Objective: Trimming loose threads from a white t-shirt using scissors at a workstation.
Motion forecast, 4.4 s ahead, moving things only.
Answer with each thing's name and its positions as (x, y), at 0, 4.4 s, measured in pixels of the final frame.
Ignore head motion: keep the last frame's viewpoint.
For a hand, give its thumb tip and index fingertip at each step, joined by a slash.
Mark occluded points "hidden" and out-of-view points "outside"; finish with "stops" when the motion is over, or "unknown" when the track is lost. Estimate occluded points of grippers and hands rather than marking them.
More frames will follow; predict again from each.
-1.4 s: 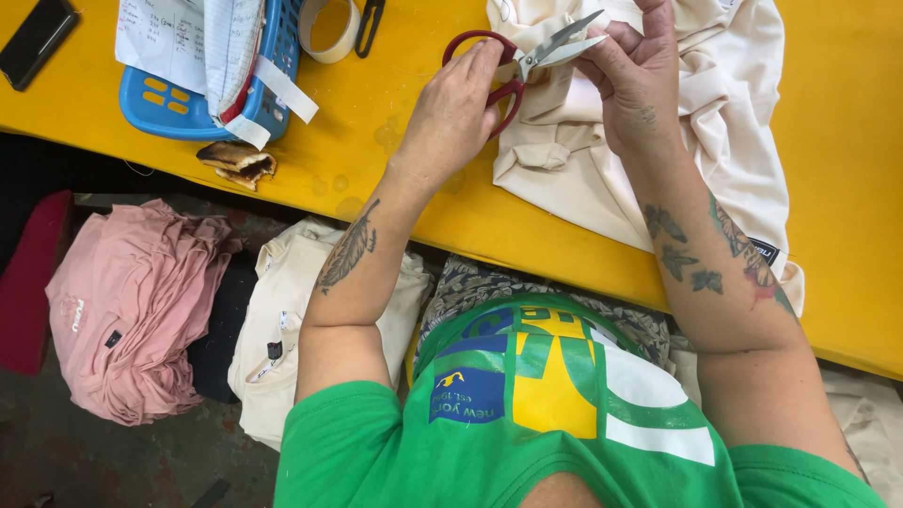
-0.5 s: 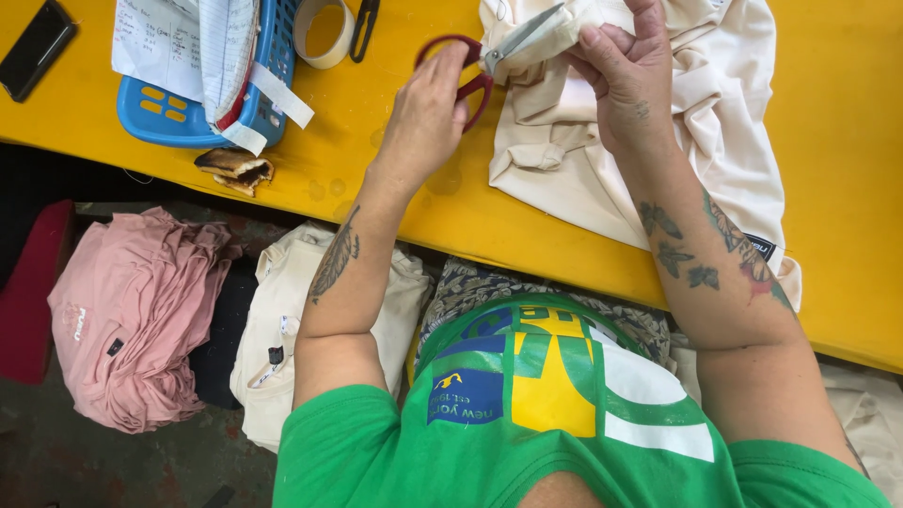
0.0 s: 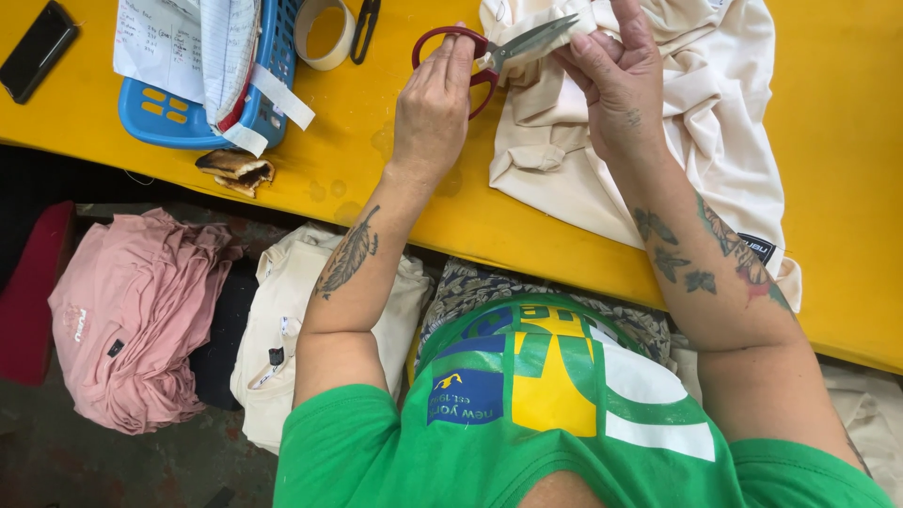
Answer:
red-handled scissors: (492, 56) (390, 60)
white FUBU t-shirt: (677, 134) (668, 47)
left hand: (458, 72)/(465, 37) (439, 6)/outside
right hand: (573, 39)/outside (898, 15)/(894, 11)

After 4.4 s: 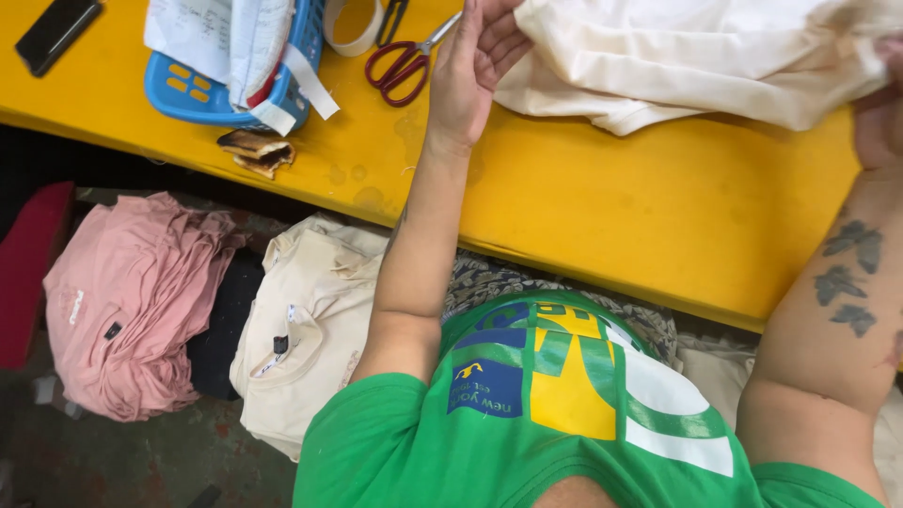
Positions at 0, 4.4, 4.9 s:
white FUBU t-shirt: (677, 56) (617, 137) (598, 178)
left hand: (470, 5)/outside (842, 152)/(844, 69) unknown
right hand: (886, 40)/(882, 36) (725, 189)/(754, 185) (750, 243)/(747, 244)

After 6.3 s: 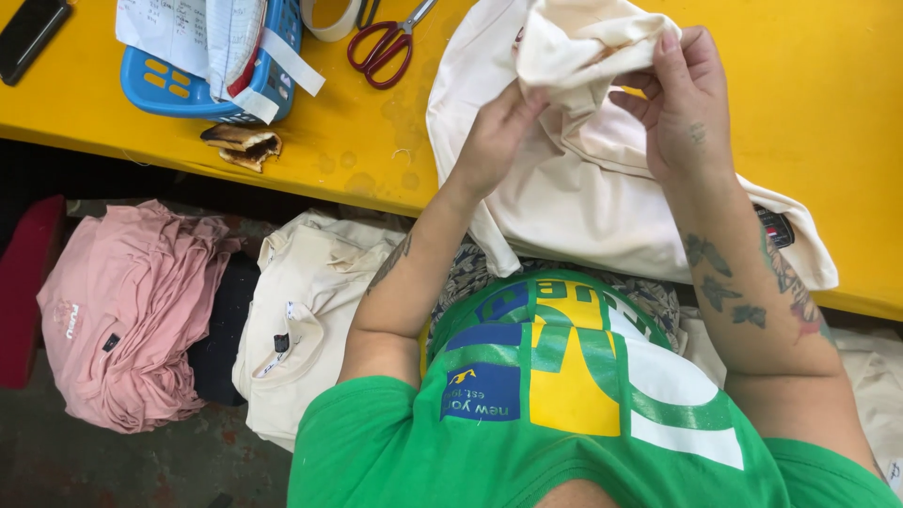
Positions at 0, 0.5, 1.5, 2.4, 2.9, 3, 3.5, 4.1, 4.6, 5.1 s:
red-handled scissors: (401, 31) (401, 31) (399, 39) (502, 147) (403, 71) (379, 67) (372, 50) stops
white FUBU t-shirt: (593, 162) (585, 161) (578, 155) (573, 167) (569, 166) (569, 165) (611, 126) (616, 142) (615, 124) (628, 127)
left hand: (542, 94)/(555, 68) (544, 108)/(552, 94) (396, 76)/(378, 63) (472, 136)/(483, 106) (396, 113)/(378, 87) (374, 104)/(350, 79) (581, 6)/(592, 11) (599, 68)/(592, 70) (565, 14)/(562, 14) (571, 46)/(559, 36)
right hand: (663, 34)/(664, 58) (663, 75)/(653, 81) (653, 100)/(653, 87) (583, 155)/(632, 94) (594, 158)/(642, 99) (607, 153)/(655, 95) outside (616, 62)/(637, 84) (675, 5)/(674, 17) outside

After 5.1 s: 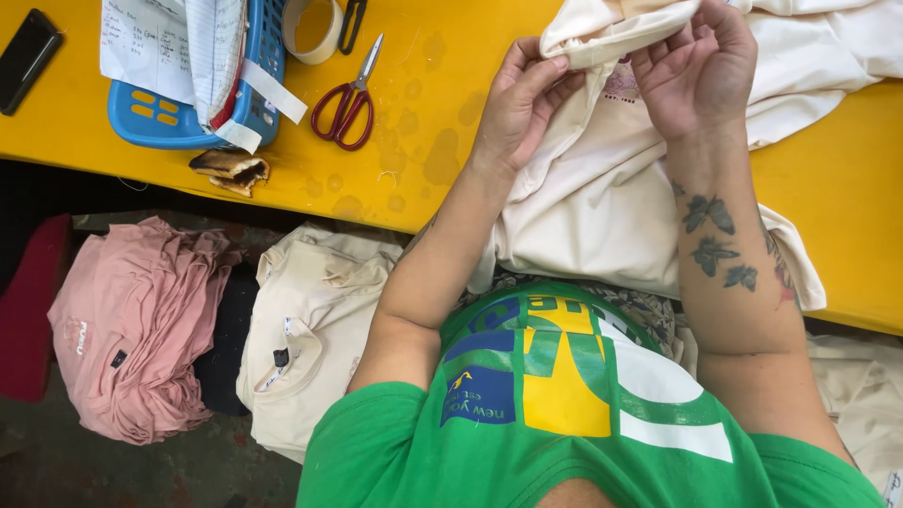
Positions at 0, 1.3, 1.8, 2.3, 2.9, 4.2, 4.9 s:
white FUBU t-shirt: (621, 148) (618, 132) (617, 146) (616, 161) (654, 150) (645, 143) (615, 150)
left hand: (562, 61)/(550, 50) (443, 27)/(424, 16) unknown
right hand: (697, 7)/outside (794, 19)/(816, 21) unknown

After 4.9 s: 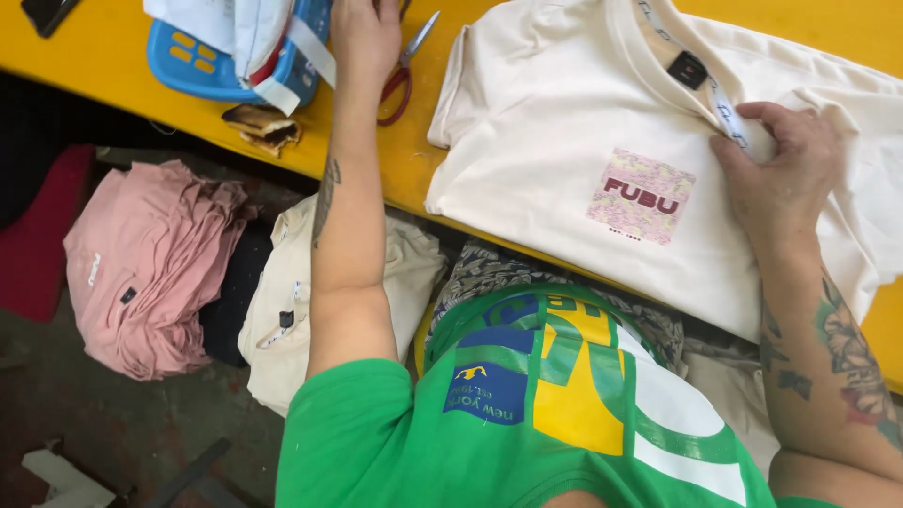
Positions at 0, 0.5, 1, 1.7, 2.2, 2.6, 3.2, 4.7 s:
white FUBU t-shirt: (663, 169) (688, 178) (708, 183) (692, 175) (699, 175) (700, 174) (703, 172) (696, 177)
black thread snips: hidden hidden outside outside (737, 104) (747, 101) (749, 104) (740, 101)
right hand: (723, 133)/(746, 107) (749, 123)/(777, 107) (765, 124)/(778, 113) (722, 118)/(746, 106) (741, 127)/(746, 107) (738, 130)/(747, 108) (741, 131)/(742, 112) (725, 133)/(733, 111)

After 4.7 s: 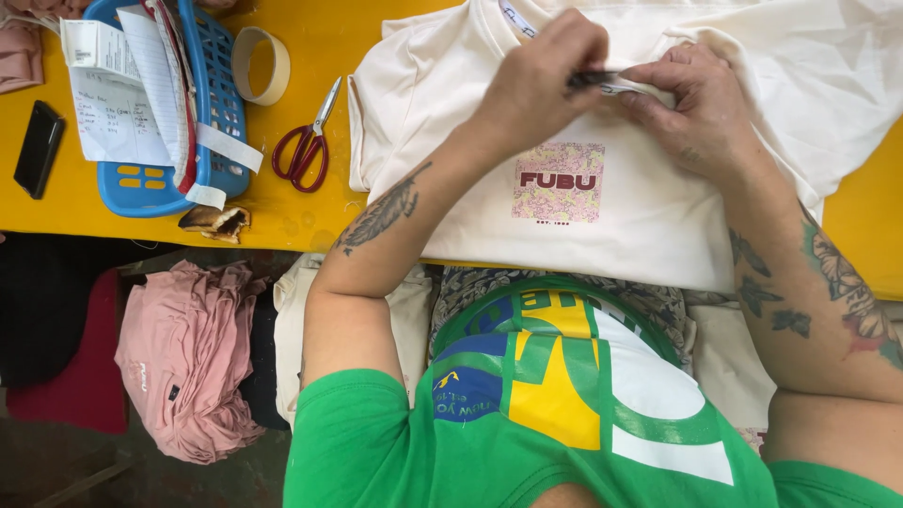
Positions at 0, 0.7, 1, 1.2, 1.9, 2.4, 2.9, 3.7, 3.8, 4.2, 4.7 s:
black thread snips: (593, 79) (574, 59) (595, 84) (603, 84) (613, 85) (607, 82) (605, 77) (607, 65) (594, 50) (606, 83) hidden
left hand: (598, 88)/(593, 69) (595, 71)/(591, 46) (585, 95)/(587, 70) (595, 89)/(591, 72) (607, 86)/(600, 73) (605, 91)/(597, 72) (600, 86)/(601, 67) (617, 72)/(627, 38) (595, 58)/(611, 36) (625, 95)/(633, 75) unknown
right hand: (623, 96)/(624, 72) (622, 94)/(624, 72) (626, 93)/(627, 71) (630, 94)/(627, 72) (630, 96)/(627, 74) (630, 95)/(628, 73) (628, 96)/(626, 75) (690, 33)/outside (686, 36)/outside (697, 33)/outside (669, 52)/outside

